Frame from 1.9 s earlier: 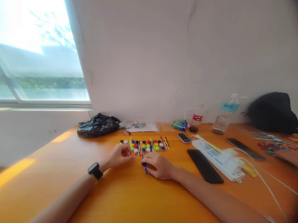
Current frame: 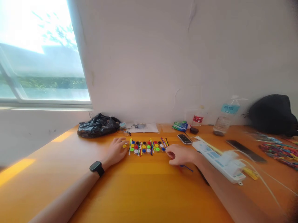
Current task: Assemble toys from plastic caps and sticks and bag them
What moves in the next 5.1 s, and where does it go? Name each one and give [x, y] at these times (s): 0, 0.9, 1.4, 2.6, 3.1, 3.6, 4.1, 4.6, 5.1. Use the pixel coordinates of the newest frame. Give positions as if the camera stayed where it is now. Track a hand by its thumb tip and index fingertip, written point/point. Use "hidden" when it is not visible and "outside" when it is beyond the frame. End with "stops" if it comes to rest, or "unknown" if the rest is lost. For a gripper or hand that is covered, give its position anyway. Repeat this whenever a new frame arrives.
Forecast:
green plastic cap: hidden [136, 156] [142, 163] stops
left hand: [126, 148]/[130, 143] [136, 156]/[139, 150] [129, 148]/[133, 146] [129, 148]/[132, 149] [129, 147]/[133, 148] [128, 147]/[131, 148] [129, 147]/[130, 150] [128, 147]/[131, 147] [129, 147]/[130, 151]
right hand: [174, 161]/[174, 158] [156, 155]/[159, 156] [145, 182]/[138, 165] [145, 182]/[139, 168] stops

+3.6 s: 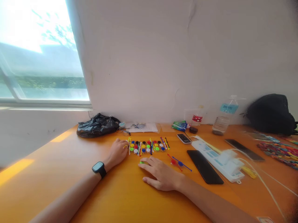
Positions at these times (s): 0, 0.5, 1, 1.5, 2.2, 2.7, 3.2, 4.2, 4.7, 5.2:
green plastic stick: [128, 144] [127, 144] [127, 145] [128, 146] [131, 149] [142, 160] [142, 162] [141, 162] [141, 161] [141, 166]
left hand: [127, 147]/[130, 148] [128, 147]/[130, 150] [128, 146]/[130, 147] [129, 147]/[129, 151] [135, 148]/[136, 148] [143, 161]/[144, 161] [145, 164]/[146, 165] [145, 164]/[144, 167] [145, 167]/[146, 164] [144, 166]/[144, 167]
right hand: [145, 181]/[139, 168] [145, 181]/[139, 168] [145, 181]/[139, 168] [145, 181]/[139, 168] [147, 171]/[142, 162] [149, 162]/[147, 165] [151, 163]/[148, 166] [151, 165]/[148, 169] stops

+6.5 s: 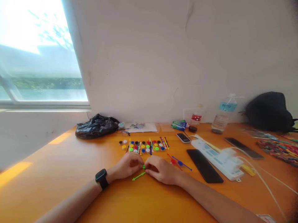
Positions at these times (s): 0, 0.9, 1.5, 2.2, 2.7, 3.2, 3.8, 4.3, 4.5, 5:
green plastic stick: [139, 176] [143, 162] [145, 164] [145, 166] [146, 166] hidden hidden hidden hidden hidden
left hand: [142, 166]/[143, 168] [144, 165]/[145, 167] [144, 167]/[143, 171] [139, 160]/[140, 163] [122, 144]/[124, 140] [127, 147]/[130, 147] [129, 145]/[133, 145] [126, 146]/[129, 146] [127, 146]/[126, 148] [126, 148]/[124, 151]
right hand: [147, 171]/[146, 170] [147, 163]/[149, 166] [147, 164]/[148, 166] [148, 169]/[148, 171] [154, 174]/[149, 175] [165, 171]/[166, 173] [157, 170]/[160, 172] [156, 172]/[159, 173] stops

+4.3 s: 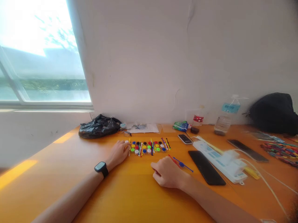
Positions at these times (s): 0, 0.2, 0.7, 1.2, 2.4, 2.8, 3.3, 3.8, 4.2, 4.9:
yellow plastic cap: hidden hidden hidden hidden hidden [140, 161] [149, 170] [146, 168] stops
yellow plastic stick: [131, 142] [131, 143] [131, 143] [131, 142] hidden [151, 153] [152, 146] [145, 156] [139, 164] [143, 163]
white plastic stick: [129, 151] [128, 150] [128, 146] [127, 146] [140, 164] [143, 164] [141, 162] [139, 160] stops
left hand: [128, 146]/[131, 146] [128, 146]/[128, 148] [128, 148]/[126, 151] [130, 143]/[127, 149] [125, 146]/[124, 148] [142, 159]/[141, 162] [147, 172]/[151, 170] [146, 169]/[145, 159] [144, 166]/[144, 167] [143, 165]/[144, 166]
right hand: [157, 173]/[160, 174] [157, 173]/[159, 174] [157, 173]/[159, 174] [155, 170]/[153, 170] [153, 168]/[149, 172] [150, 155]/[148, 156] [154, 152]/[150, 148] [152, 159]/[145, 157] [150, 166]/[148, 170] [149, 164]/[144, 166]

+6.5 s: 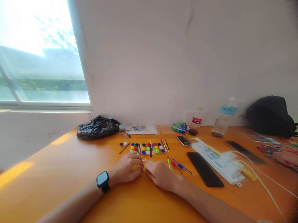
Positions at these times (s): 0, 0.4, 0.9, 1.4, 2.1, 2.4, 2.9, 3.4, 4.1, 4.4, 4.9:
yellow plastic stick: [142, 165] [143, 165] [155, 161] hidden hidden hidden hidden hidden hidden hidden hidden
white plastic stick: [141, 161] [137, 162] [138, 162] [140, 162] [126, 143] [125, 138] [127, 141] [127, 141] [127, 142] [126, 141] [125, 137]
left hand: [140, 167]/[142, 170] [136, 161]/[137, 162] [134, 164]/[136, 167] [138, 163]/[138, 168] [127, 144]/[127, 144] [125, 140]/[124, 142] [127, 142]/[127, 144] [127, 142]/[125, 145] [127, 143]/[124, 146] [125, 141]/[124, 142] [126, 140]/[125, 140]
right hand: [148, 171]/[146, 173] [153, 173]/[149, 176] [158, 177]/[161, 179] [163, 173]/[163, 174] [164, 167]/[161, 167] [160, 168]/[160, 170] [157, 170]/[159, 172] [155, 171]/[158, 173] stops

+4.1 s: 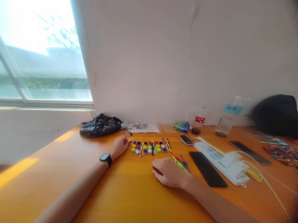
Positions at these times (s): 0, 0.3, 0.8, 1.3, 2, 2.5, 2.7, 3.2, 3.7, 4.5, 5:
white plastic stick: [129, 140] [128, 140] [127, 136] [126, 134] [143, 168] [154, 162] hidden hidden hidden hidden [175, 161]
white plastic cap: hidden hidden [125, 138] [125, 136] [146, 170] hidden hidden hidden hidden hidden hidden
black plastic stick: [127, 145] [127, 145] [127, 145] [127, 145] [127, 145] [127, 143] [125, 143] [125, 144] [122, 146] [121, 145] [144, 159]
black plastic cap: [123, 142] [123, 142] [123, 142] [123, 142] [123, 142] [123, 142] hidden hidden hidden hidden [140, 154]
left hand: [129, 141]/[126, 144] [127, 140]/[126, 140] [128, 138]/[127, 138] [128, 136]/[127, 135] [150, 177]/[150, 166] [128, 142]/[127, 141] [127, 144]/[126, 145] [122, 144]/[122, 147] [122, 143]/[118, 148] [118, 145]/[118, 147] [146, 157]/[144, 160]
right hand: [156, 171]/[158, 173] [156, 171]/[159, 173] [155, 171]/[159, 173] [154, 170]/[156, 172] [150, 173]/[147, 175] [159, 172]/[160, 175] [162, 171]/[163, 173] [166, 165]/[165, 167] [161, 169]/[162, 171] [158, 169]/[160, 172] [150, 166]/[148, 153]

